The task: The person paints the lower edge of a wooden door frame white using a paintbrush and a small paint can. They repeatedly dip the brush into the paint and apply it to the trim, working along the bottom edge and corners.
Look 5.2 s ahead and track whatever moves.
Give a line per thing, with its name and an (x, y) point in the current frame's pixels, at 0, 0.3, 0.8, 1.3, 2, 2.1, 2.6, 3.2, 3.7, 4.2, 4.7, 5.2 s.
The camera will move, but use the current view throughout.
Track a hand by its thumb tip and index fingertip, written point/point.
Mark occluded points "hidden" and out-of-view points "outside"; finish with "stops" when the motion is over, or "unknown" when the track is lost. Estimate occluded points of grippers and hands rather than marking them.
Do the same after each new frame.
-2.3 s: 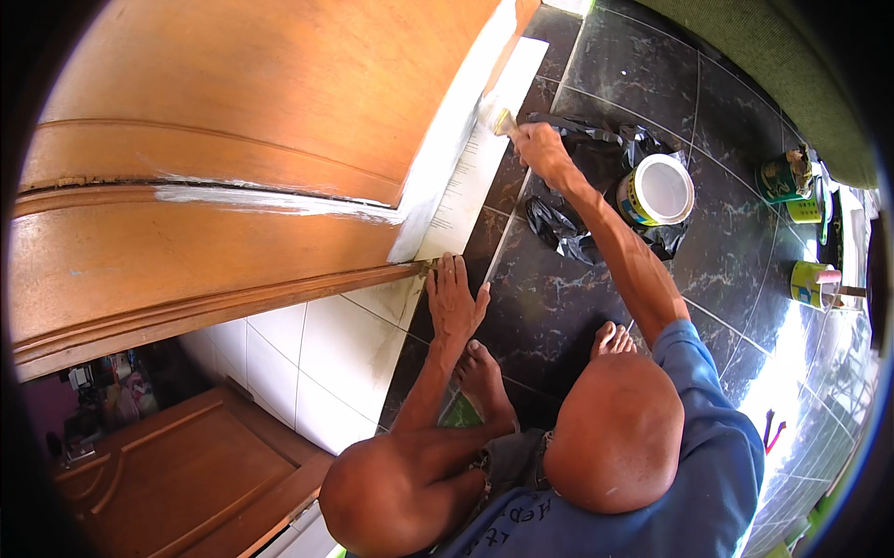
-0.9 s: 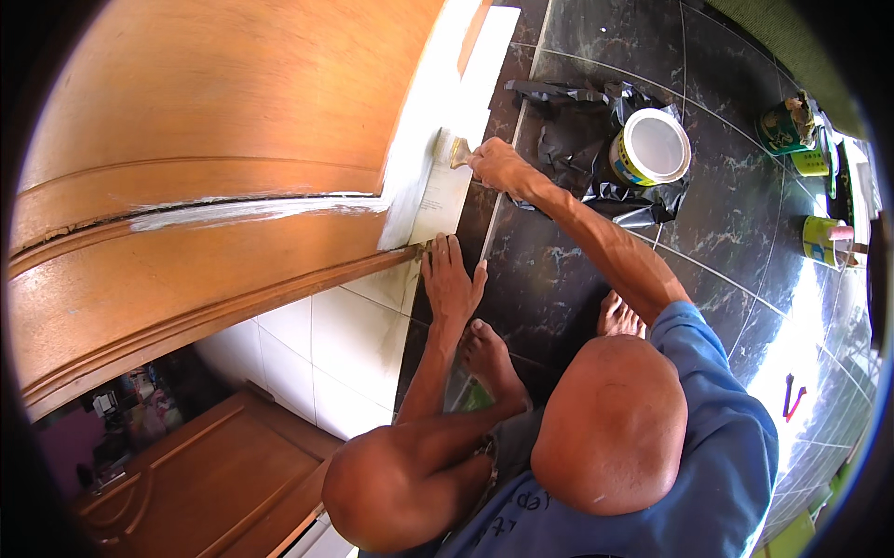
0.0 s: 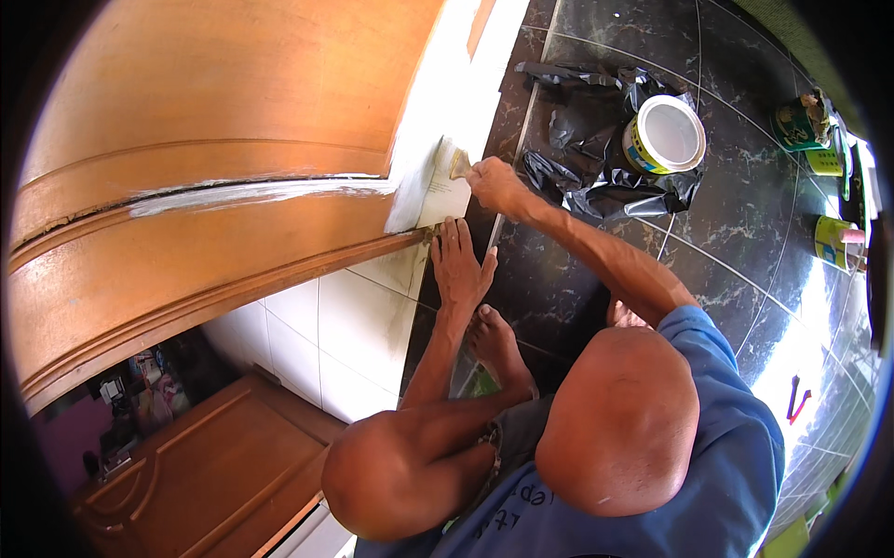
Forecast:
wooden-handled paintbrush: (462, 167) (452, 201) (452, 178) (460, 166) (513, 59) (508, 58) (506, 67) (501, 82) (483, 106) (485, 103) (508, 44) (502, 55)
right hand: (467, 171)/(477, 187) (461, 207)/(470, 222) (464, 180)/(475, 198) (481, 183)/(482, 179) (524, 75)/(528, 63) (520, 74)/(524, 61) (520, 82)/(517, 69) (517, 93)/(511, 82) (511, 110)/(501, 100) (512, 111)/(500, 99) (518, 60)/(519, 47) (517, 72)/(515, 58)

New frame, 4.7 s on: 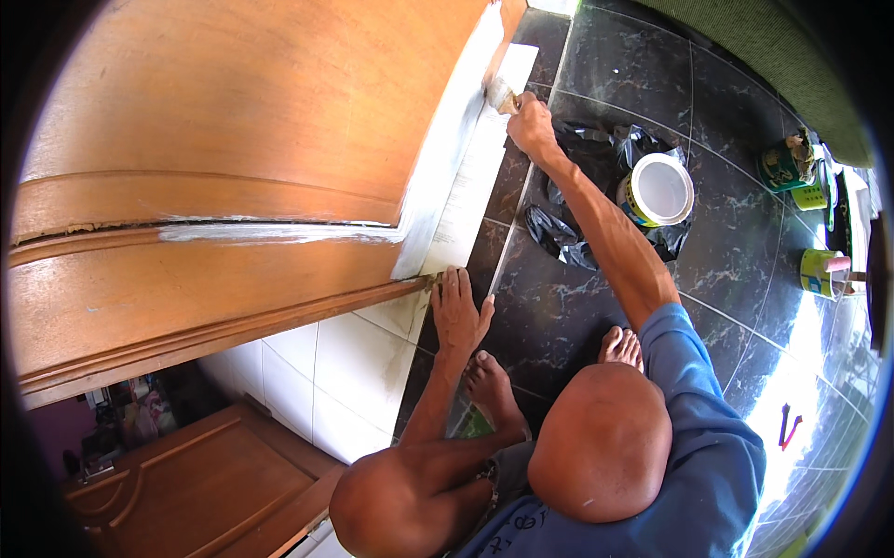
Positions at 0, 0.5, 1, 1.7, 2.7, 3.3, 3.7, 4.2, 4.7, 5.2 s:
wooden-handled paintbrush: (508, 100) (502, 111) (508, 122) (502, 118) (458, 237) (454, 237) (458, 241) (457, 255) (598, 289) (649, 242)
left hand: (489, 298)/(461, 270) (487, 299)/(457, 271) (490, 298)/(461, 270) (489, 297)/(461, 269) (486, 299)/(457, 271) (489, 300)/(457, 271) (498, 303)/(463, 270) (492, 297)/(459, 270) (474, 294)/(458, 273) (559, 312)/(557, 301)
right hand: (517, 117)/(519, 104) (515, 129)/(514, 114) (517, 139)/(514, 125) (511, 134)/(509, 122) (471, 241)/(469, 233) (466, 244)/(465, 230) (469, 253)/(468, 239) (488, 271)/(481, 258) (634, 312)/(616, 316) (682, 275)/(672, 262)

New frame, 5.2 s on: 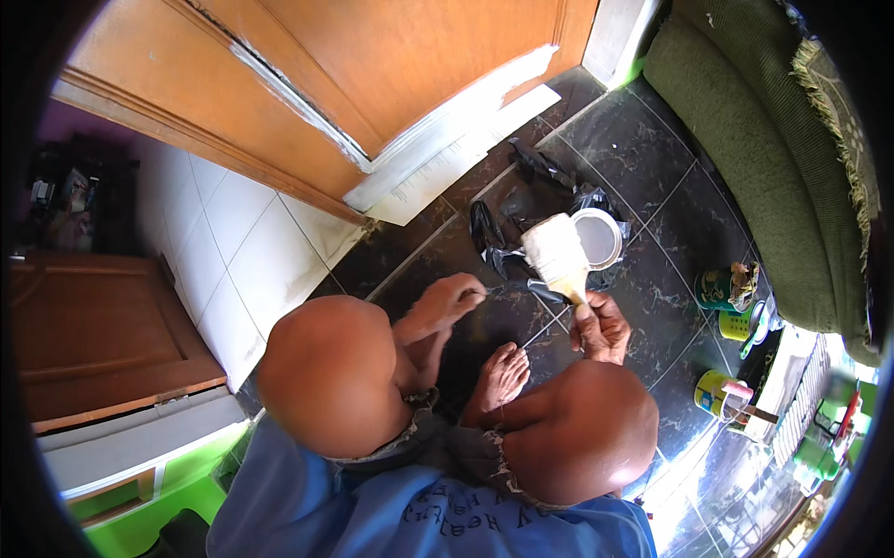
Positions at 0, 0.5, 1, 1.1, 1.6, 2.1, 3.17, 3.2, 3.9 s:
wooden-handled paintbrush: (564, 268) (703, 293) (684, 233) (682, 222) (699, 205) (668, 201) (659, 214) (660, 213) (661, 245)
open can of white paint: (594, 240) (594, 240) (608, 238) (613, 231) (639, 216) stops
black plastic bag: (528, 223) (546, 224) (563, 210) (566, 202) (594, 193) stops
left hand: (465, 300)/(468, 291) (547, 297)/(543, 267) (577, 286)/(566, 248) (587, 282)/(576, 246) (579, 269)/(582, 249) (506, 300)/(507, 294) (509, 311)/(510, 306) (509, 310)/(510, 306) (469, 261)/(479, 245)
right hand: (580, 305)/(577, 295) (692, 326)/(679, 340) (698, 272)/(707, 246) (707, 260)/(715, 230) (741, 215)/(732, 211) (679, 199)/(679, 193) (666, 213)/(666, 207) (669, 212)/(669, 206) (698, 258)/(687, 252)

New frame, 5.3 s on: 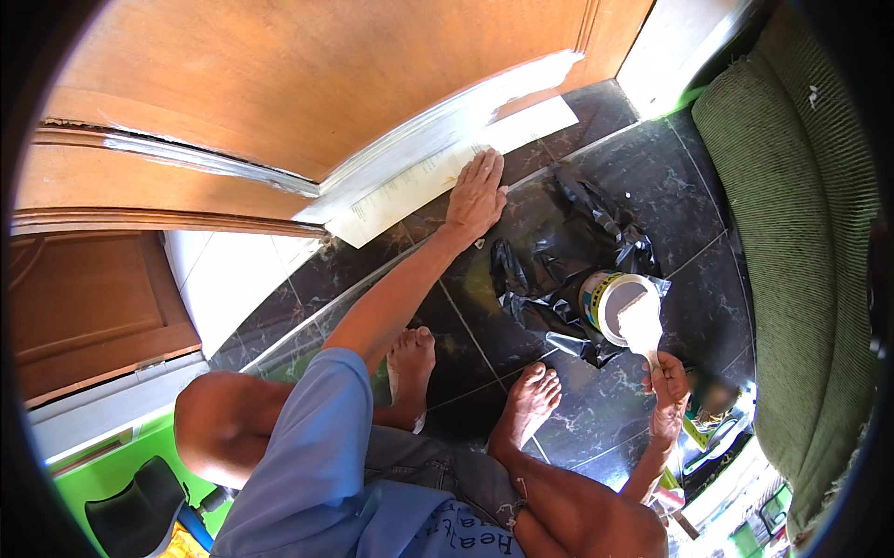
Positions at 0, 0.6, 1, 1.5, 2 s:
wooden-handled paintbrush: (644, 332) (646, 336) (650, 336) (645, 332) (591, 257)
right hand: (656, 368)/(655, 356) (652, 368)/(654, 359) (653, 367)/(653, 360) (650, 367)/(650, 357) (593, 310)/(598, 286)

